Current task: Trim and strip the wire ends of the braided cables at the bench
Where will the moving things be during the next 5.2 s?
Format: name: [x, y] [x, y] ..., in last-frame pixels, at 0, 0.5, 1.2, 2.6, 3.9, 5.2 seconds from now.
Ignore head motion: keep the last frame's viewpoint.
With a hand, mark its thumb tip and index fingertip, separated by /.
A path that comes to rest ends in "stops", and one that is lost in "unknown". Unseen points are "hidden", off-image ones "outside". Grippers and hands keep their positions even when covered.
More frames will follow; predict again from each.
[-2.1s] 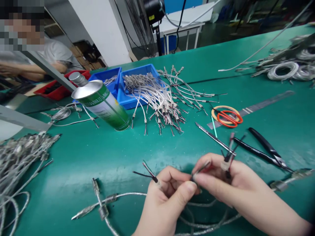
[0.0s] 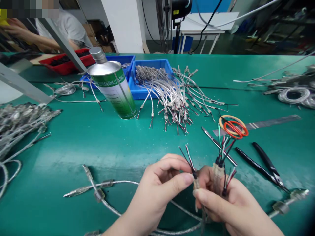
bunch of braided silver cables: [213, 182] [212, 184] [211, 185] [209, 185] [211, 188] [211, 194]
left hand: [194, 177]/[193, 175] [193, 177]/[192, 179] [194, 178]/[191, 184] [185, 169]/[184, 174] [186, 174]/[183, 179] [186, 181]/[187, 186]
right hand: [195, 188]/[200, 194] [193, 194]/[199, 195] [193, 191]/[195, 196] [197, 190]/[188, 201] [192, 190]/[186, 204] [191, 194]/[203, 224]

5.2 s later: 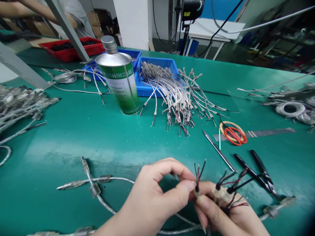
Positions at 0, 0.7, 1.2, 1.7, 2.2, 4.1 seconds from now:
bunch of braided silver cables: [216, 197] [213, 197] [213, 193] [210, 192] [210, 187] [211, 184]
left hand: [191, 182]/[192, 188] [187, 170]/[186, 178] [190, 172]/[188, 172] [196, 178]/[196, 171] [194, 172]/[191, 176] [197, 183]/[197, 185]
right hand: [195, 196]/[203, 227] [193, 195]/[202, 226] [196, 192]/[189, 201] [193, 198]/[199, 231] [197, 195]/[192, 201] [199, 183]/[193, 186]

